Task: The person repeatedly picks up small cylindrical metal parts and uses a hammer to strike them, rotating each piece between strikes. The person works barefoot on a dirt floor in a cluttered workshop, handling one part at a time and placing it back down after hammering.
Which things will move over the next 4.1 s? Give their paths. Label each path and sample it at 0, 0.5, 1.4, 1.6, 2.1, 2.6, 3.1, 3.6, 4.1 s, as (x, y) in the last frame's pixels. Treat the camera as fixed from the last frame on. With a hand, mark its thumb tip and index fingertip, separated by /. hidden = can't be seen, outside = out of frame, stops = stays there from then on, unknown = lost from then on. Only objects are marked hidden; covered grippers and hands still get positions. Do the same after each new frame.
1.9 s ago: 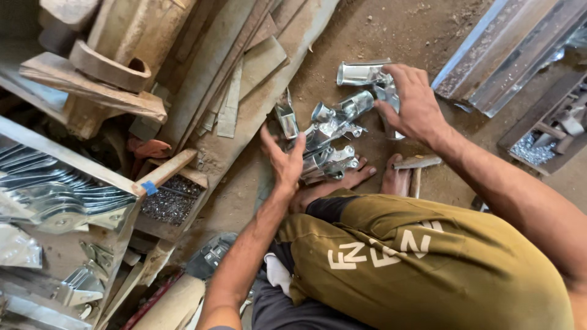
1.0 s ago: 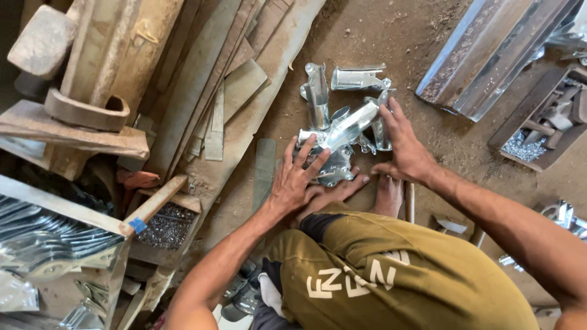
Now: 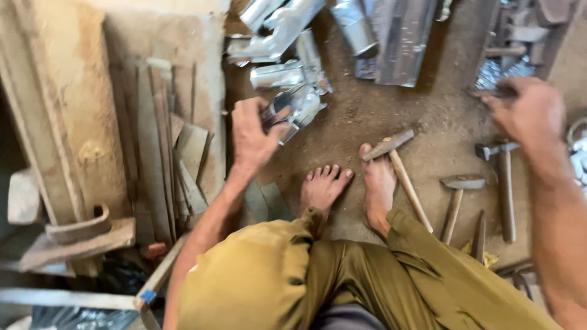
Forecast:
shiny metal tube bracket with lever: (286, 108) (221, 107) (346, 147) (343, 149) (345, 148) (359, 171) (355, 155) (353, 154) (348, 149)
left hand: (285, 128)/(264, 108) (351, 177)/(337, 166) (358, 162)/(352, 116) (355, 164)/(349, 121) (357, 164)/(352, 117) (337, 134)/(362, 142) (338, 137)/(365, 125) (340, 141)/(362, 124) (352, 152)/(359, 121)
right hand: (493, 100)/(503, 85) (481, 83)/(478, 76) (377, 111)/(387, 109) (367, 94)/(382, 93) (371, 99)/(390, 91) (369, 168)/(370, 159) (365, 153)/(369, 146) (362, 153)/(365, 146) (363, 150)/(369, 136)

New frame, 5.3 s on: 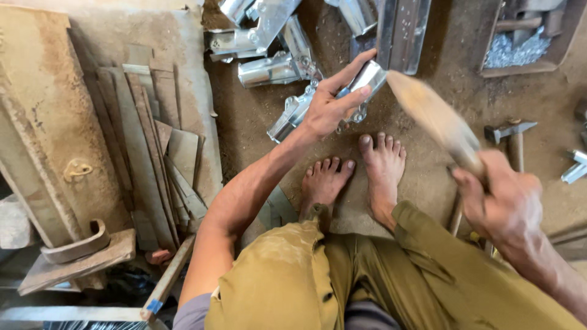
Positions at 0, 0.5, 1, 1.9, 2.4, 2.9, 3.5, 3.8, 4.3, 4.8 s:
wooden-handled hammer: (445, 133) (426, 113) (509, 199) (425, 164) (425, 164) (425, 164) (425, 164) (425, 164) (425, 164) (426, 150)
shiny metal tube bracket with lever: (361, 88) (360, 87) (363, 84) (357, 111) (331, 99) (351, 117) (346, 121) (351, 117) (348, 122) (345, 82)
left hand: (366, 95)/(368, 55) (368, 90)/(369, 50) (371, 88)/(376, 47) (361, 133)/(358, 90) (345, 105)/(331, 78) (367, 125)/(359, 94) (361, 120)/(362, 93) (359, 118)/(360, 88) (363, 124)/(368, 100) (352, 90)/(351, 71)
right hand: (450, 162)/(458, 162) (443, 161)/(461, 160) (448, 171)/(465, 156) (490, 57)/(500, 56) (520, 55)/(521, 53) (387, 63)/(392, 58) (352, 126)/(354, 103) (364, 98)/(366, 83) (391, 133)/(408, 112) (433, 188)/(446, 169)

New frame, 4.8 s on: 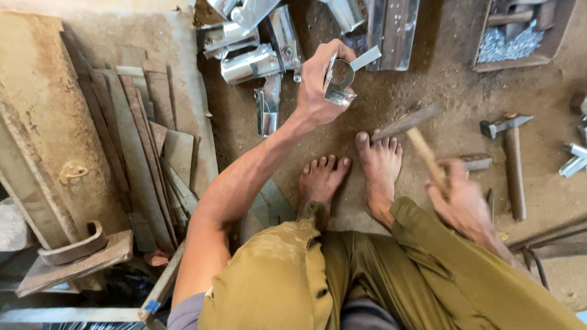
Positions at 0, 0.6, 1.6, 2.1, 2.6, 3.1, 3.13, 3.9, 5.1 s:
wooden-handled hammer: (422, 147) (441, 123) (434, 126) (433, 118) (437, 114) (472, 155) (495, 175) (403, 159) (403, 159)
shiny metal tube bracket with lever: (339, 79) (341, 86) (342, 83) (342, 82) (341, 80) (340, 78) (340, 78) (318, 75) (302, 108)
left hand: (347, 87)/(346, 67) (348, 90)/(347, 71) (346, 89)/(345, 70) (344, 88)/(345, 70) (344, 91)/(347, 68) (342, 88)/(344, 66) (343, 89)/(344, 66) (332, 99)/(341, 58) (285, 80)/(310, 59)
right hand: (431, 184)/(444, 165) (444, 155)/(449, 149) (433, 147)/(449, 145) (440, 145)/(460, 143) (433, 153)/(442, 150) (436, 172)/(457, 154) (437, 169)/(457, 151) (486, 78)/(494, 77) (372, 78)/(378, 76)

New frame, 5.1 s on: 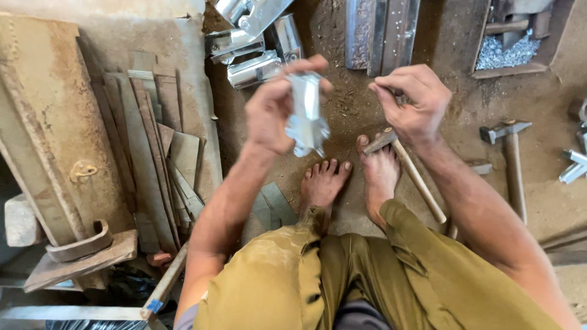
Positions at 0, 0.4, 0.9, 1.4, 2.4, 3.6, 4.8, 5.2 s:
wooden-handled hammer: (406, 162) (406, 162) (406, 162) (406, 162) (406, 162) (445, 151) (406, 148) (405, 159)
shiny metal tube bracket with lever: (307, 112) (343, 152) (365, 165) (369, 140) (362, 132) (358, 90) (360, 84) (335, 122)
left hand: (292, 84)/(316, 65) (359, 146)/(353, 102) (344, 111)/(365, 108) (348, 125)/(374, 104) (364, 137)/(364, 100) (362, 97)/(363, 58) (363, 93)/(363, 52) (343, 139)/(334, 108)
right hand: (375, 84)/(381, 82) (371, 82)/(380, 70) (375, 158)/(376, 150) (378, 132)/(382, 128) (391, 132)/(400, 114) (438, 164)/(448, 149) (418, 158)/(438, 156) (491, 78)/(502, 74)

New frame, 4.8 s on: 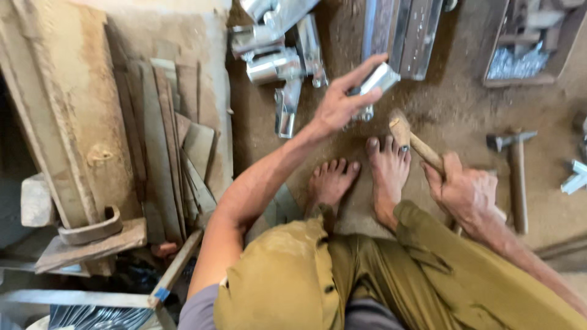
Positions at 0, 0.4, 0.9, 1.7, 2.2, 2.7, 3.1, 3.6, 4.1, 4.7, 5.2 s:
wooden-handled hammer: (420, 148) (421, 158) (421, 158) (421, 158) (421, 158) (421, 158) (407, 161) (457, 118) (447, 103) (448, 115) (507, 164)
shiny metal tube bracket with lever: (375, 87) (348, 123) (362, 121) (363, 124) (364, 125) (361, 124) (357, 73) (356, 88) (357, 87) (359, 83) (359, 81)
left hand: (378, 95)/(380, 57) (355, 140)/(347, 110) (373, 130)/(371, 100) (367, 126)/(370, 103) (367, 121)/(384, 94) (382, 132)/(388, 100) (366, 78)/(370, 60) (364, 96)/(366, 79) (363, 91)/(365, 77) (359, 91)/(363, 74) (358, 92)/(364, 74)
right hand: (426, 163)/(445, 161) (500, 88)/(510, 85) (514, 75)/(519, 69) (398, 84)/(400, 83) (365, 120)/(368, 106) (383, 121)/(388, 103) (411, 188)/(422, 177) (455, 164)/(462, 162) (449, 154)/(459, 154) (455, 148)/(459, 150) (454, 178)/(468, 169)

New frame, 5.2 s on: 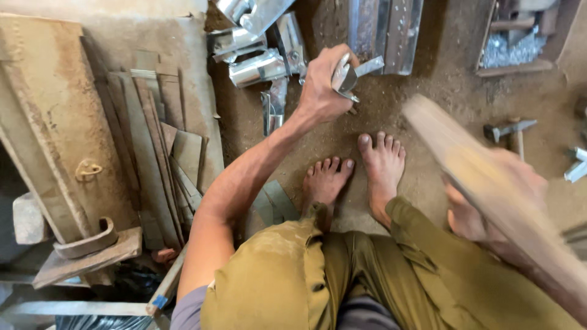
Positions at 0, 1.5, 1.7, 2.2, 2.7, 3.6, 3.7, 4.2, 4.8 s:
wooden-handled hammer: (477, 174) (459, 61) (444, 73) (462, 36) (436, 61) (418, 92) (430, 85) (441, 146) (413, 152)
shiny metal tube bracket with lever: (346, 77) (366, 41) (369, 39) (371, 38) (368, 39) (357, 101) (358, 100) (344, 86) outside
left hand: (346, 88)/(350, 70) (376, 60)/(383, 15) (381, 65)/(384, 15) (382, 67)/(384, 14) (380, 63)/(382, 15) (350, 68)/(379, 81) (351, 71)/(376, 80) (350, 61)/(352, 59) outside
right hand: (442, 176)/(457, 165) (463, 129)/(483, 87) (455, 113)/(463, 62) (475, 96)/(481, 51) (453, 122)/(467, 82) (434, 130)/(446, 95) (436, 131)/(449, 97) (439, 168)/(451, 154) (485, 53)/(490, 35)

